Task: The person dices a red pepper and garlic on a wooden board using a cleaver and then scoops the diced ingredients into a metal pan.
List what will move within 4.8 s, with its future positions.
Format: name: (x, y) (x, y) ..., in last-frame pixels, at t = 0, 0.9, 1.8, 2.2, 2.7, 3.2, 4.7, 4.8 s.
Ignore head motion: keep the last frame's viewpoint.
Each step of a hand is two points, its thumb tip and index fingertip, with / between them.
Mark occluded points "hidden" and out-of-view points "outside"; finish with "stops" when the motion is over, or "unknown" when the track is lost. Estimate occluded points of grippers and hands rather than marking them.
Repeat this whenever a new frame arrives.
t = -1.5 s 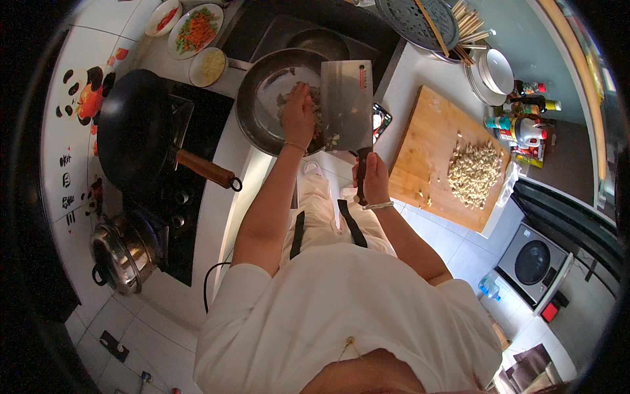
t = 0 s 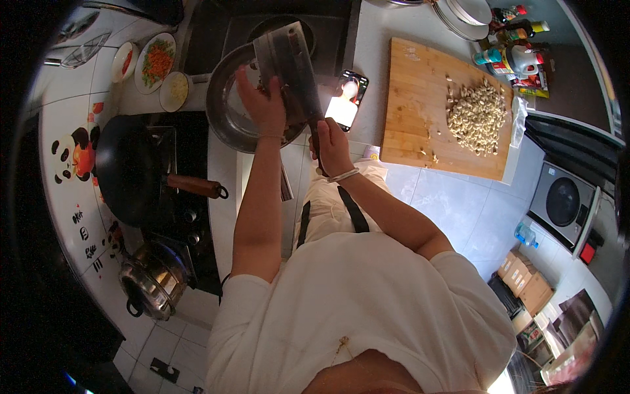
steel cleaver with dark handle: (290, 79) (284, 73) (261, 59) (258, 60) (268, 55) (277, 57) (284, 66) (285, 63)
left hand: (277, 77)/(242, 67) (250, 90)/(269, 80) (241, 108)/(262, 96) (245, 108)/(270, 97) (249, 109)/(254, 98) (266, 94)/(266, 93) (250, 97)/(250, 90) (252, 98)/(251, 89)
right hand: (321, 120)/(315, 132) (319, 107)/(309, 121) (268, 139)/(296, 99) (267, 120)/(294, 95) (277, 115)/(299, 94) (288, 116)/(305, 98) (305, 121)/(322, 114) (305, 121)/(322, 114)

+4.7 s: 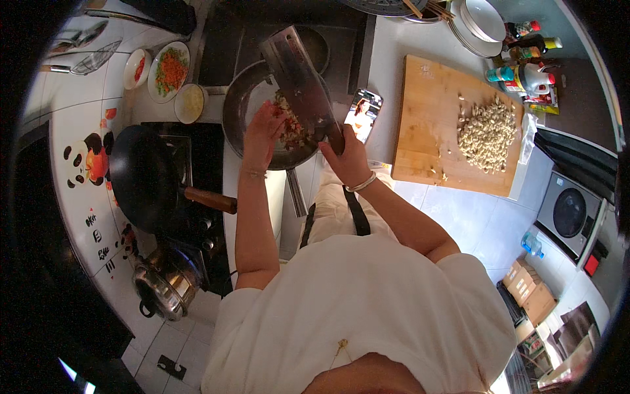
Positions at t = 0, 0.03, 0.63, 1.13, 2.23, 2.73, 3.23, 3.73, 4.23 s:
steel cleaver with dark handle: (300, 84) (301, 80) (301, 77) (380, 108) (441, 195) (431, 185) (433, 179) (392, 133) (336, 121)
left hand: (266, 113)/(266, 104) (268, 113)/(266, 103) (276, 117)/(275, 110) (325, 124)/(329, 122) (420, 166)/(432, 154) (425, 161)/(433, 155) (428, 155)/(432, 152) (369, 117)/(372, 109) (288, 105)/(283, 101)
right hand: (320, 140)/(337, 132) (320, 140)/(337, 132) (321, 141)/(336, 130) (402, 169)/(396, 172) (447, 231)/(441, 236) (437, 221)/(430, 226) (438, 216)/(429, 220) (414, 179)/(405, 186) (371, 161)/(365, 172)

